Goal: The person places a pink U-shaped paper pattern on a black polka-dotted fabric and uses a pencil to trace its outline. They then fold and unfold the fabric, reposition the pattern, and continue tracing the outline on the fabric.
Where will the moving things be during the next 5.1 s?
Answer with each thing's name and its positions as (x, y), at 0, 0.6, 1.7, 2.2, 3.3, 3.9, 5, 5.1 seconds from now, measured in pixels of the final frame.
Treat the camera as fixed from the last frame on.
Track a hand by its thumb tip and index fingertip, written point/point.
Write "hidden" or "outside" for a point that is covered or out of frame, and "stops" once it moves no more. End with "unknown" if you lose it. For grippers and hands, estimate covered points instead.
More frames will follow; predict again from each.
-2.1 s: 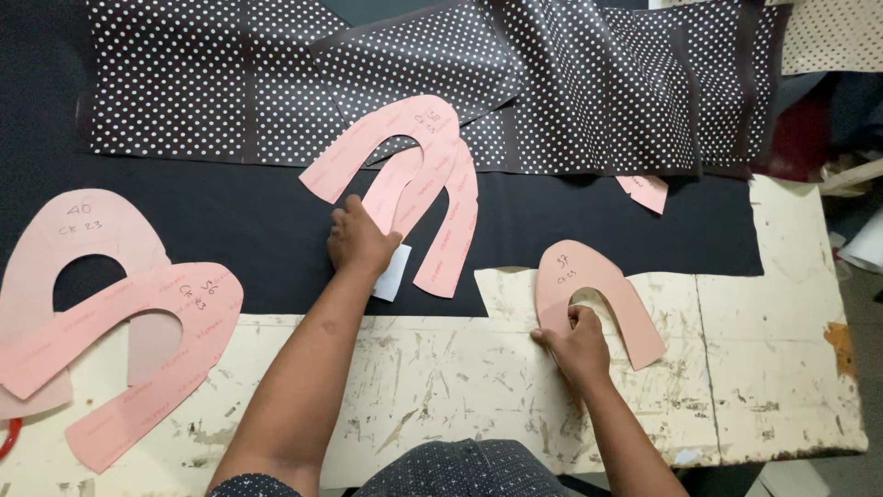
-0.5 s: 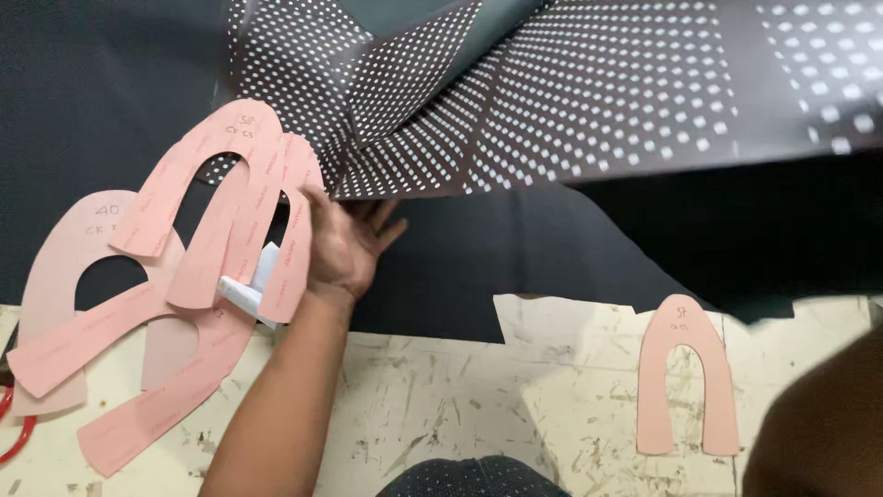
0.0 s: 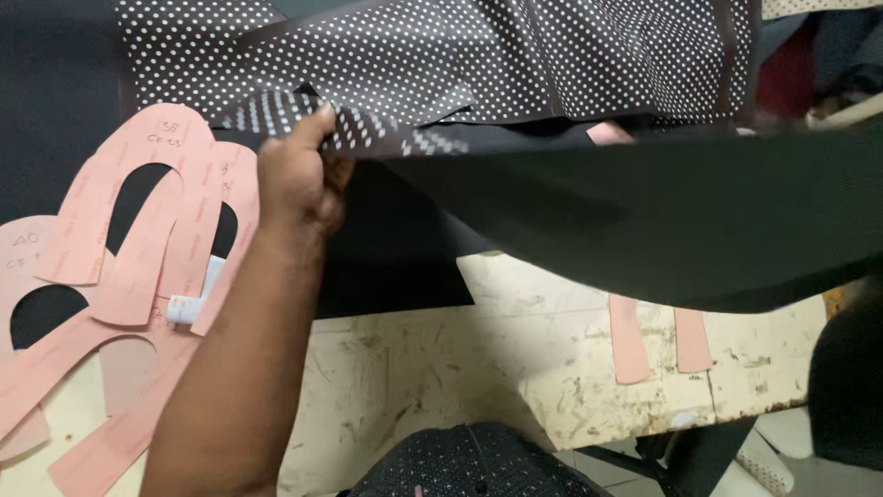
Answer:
pink U-shaped paper pattern marked 37: (660, 324) (660, 324) outside (576, 216) (576, 216) (647, 260) (434, 279) (433, 279)
black polka-dot fabric strip: (579, 193) (522, 261) (557, 272) (603, 294) (702, 326) (698, 343) (664, 362) (664, 362)
left hand: (325, 109)/(330, 109) (321, 355)/(309, 331) (335, 395)/(330, 401) (349, 395)/(344, 397) (379, 408)/(367, 403) (400, 410)/(393, 427) (382, 407)/(381, 367) (381, 408)/(376, 370)

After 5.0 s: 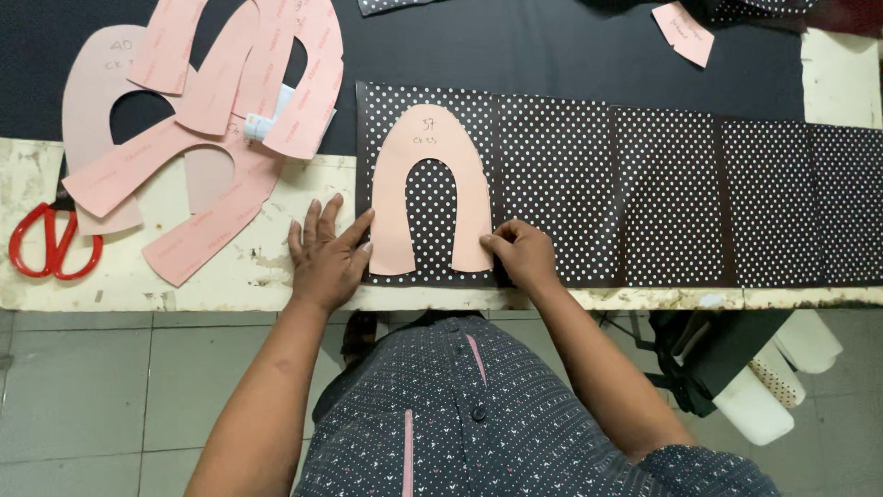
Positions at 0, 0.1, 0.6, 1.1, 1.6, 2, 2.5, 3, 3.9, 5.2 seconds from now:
left hand: (371, 249)/(371, 215) (370, 251)/(367, 218) (366, 258)/(366, 220) (369, 256)/(367, 216) (370, 255)/(366, 215) (370, 256)/(367, 216) (372, 256)/(370, 217) (374, 256)/(371, 215) (378, 259)/(372, 214) (435, 242)/(417, 214)
right hand: (483, 238)/(494, 239) (486, 245)/(493, 240) (486, 267)/(489, 228) (490, 263)/(492, 224) (490, 259)/(492, 223) (492, 260)/(492, 223) (493, 262)/(494, 226) (481, 263)/(499, 228) (478, 266)/(502, 222) (482, 264)/(492, 219)

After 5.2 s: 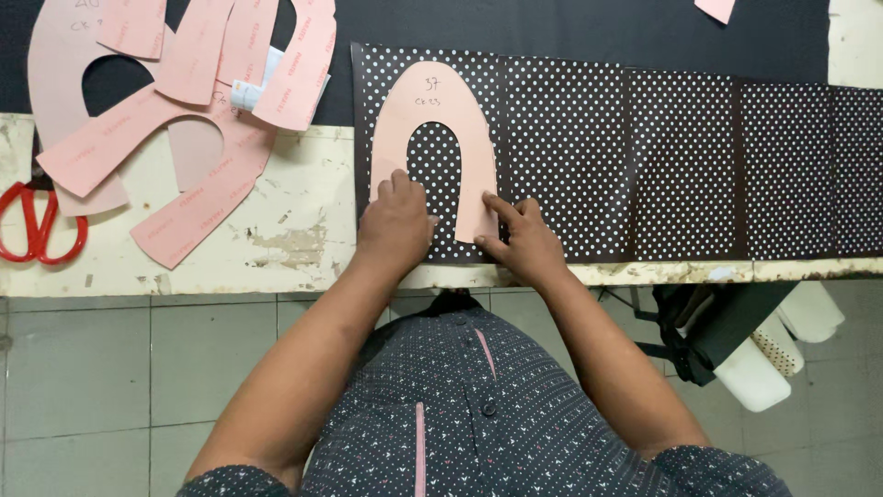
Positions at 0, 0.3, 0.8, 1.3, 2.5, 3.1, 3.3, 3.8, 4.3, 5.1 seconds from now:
left hand: (431, 222)/(413, 193) (473, 228)/(445, 162) (469, 228)/(415, 170) (469, 226)/(411, 168) (409, 251)/(396, 205) (411, 251)/(398, 207) (416, 240)/(402, 202) (478, 233)/(453, 177) (482, 228)/(455, 181) (467, 234)/(435, 178)
right hand: (478, 243)/(488, 197) (478, 245)/(490, 199) (480, 248)/(503, 194) (479, 246)/(501, 192) (481, 244)/(512, 191) (484, 244)/(509, 190) (486, 243)/(512, 190) (486, 243)/(514, 191) (465, 151)/(451, 146) (494, 227)/(517, 195)

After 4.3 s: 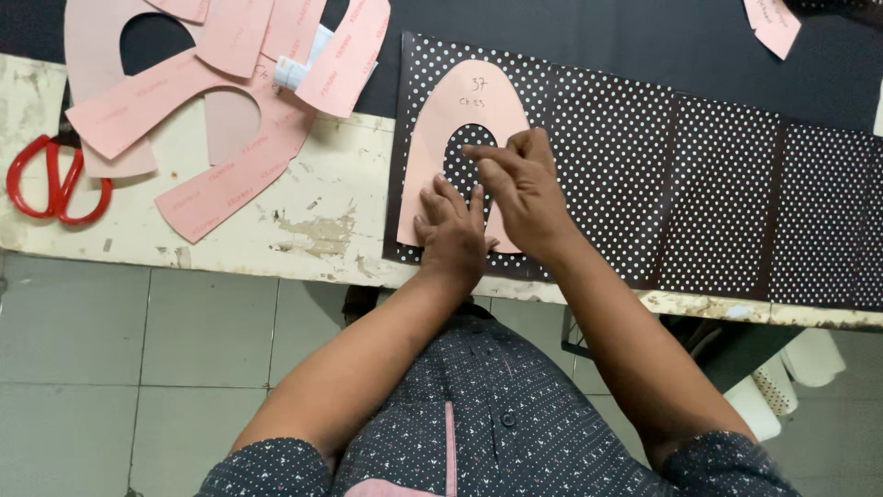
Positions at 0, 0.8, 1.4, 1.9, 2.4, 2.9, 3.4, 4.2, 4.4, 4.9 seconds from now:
pink U-shaped paper pattern marked 37: (470, 117) (462, 119) (458, 117) stops
left hand: (492, 238)/(472, 188) (477, 243)/(453, 184) (401, 218)/(394, 185) (400, 221)/(398, 195) (387, 223)/(383, 197) stops
right hand: (489, 167)/(475, 160) (504, 239)/(531, 210) (503, 237)/(520, 190) (520, 223)/(522, 201) outside (492, 246)/(496, 227) (486, 231)/(514, 189) stops

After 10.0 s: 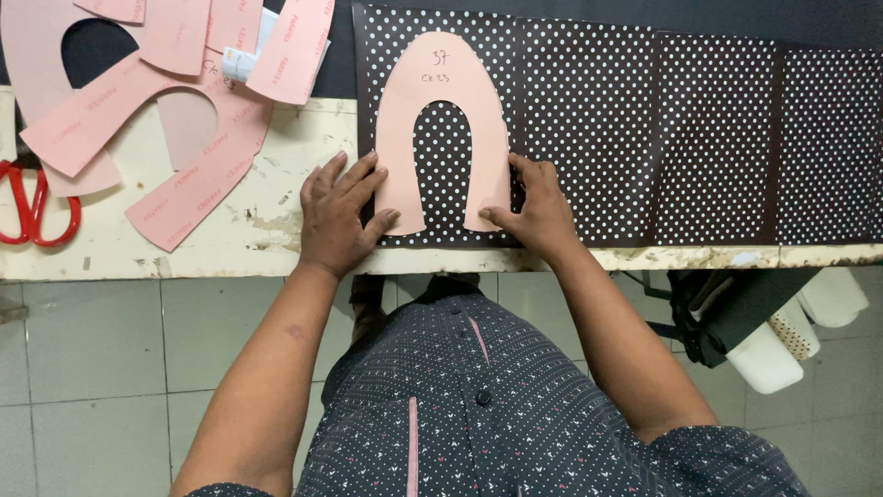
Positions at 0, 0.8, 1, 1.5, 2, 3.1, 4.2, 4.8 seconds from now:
left hand: (395, 217)/(382, 174) (395, 216)/(384, 176) (395, 217)/(383, 176) (394, 217)/(382, 175) (395, 216)/(383, 176) (483, 212)/(427, 150) (465, 210)/(436, 158) (470, 201)/(457, 163)
right hand: (484, 217)/(514, 158) (484, 215)/(513, 157) (484, 215)/(513, 157) (484, 215)/(513, 157) (483, 215)/(513, 158) (487, 211)/(517, 146) (429, 146)/(426, 148) (356, 196)/(362, 192)

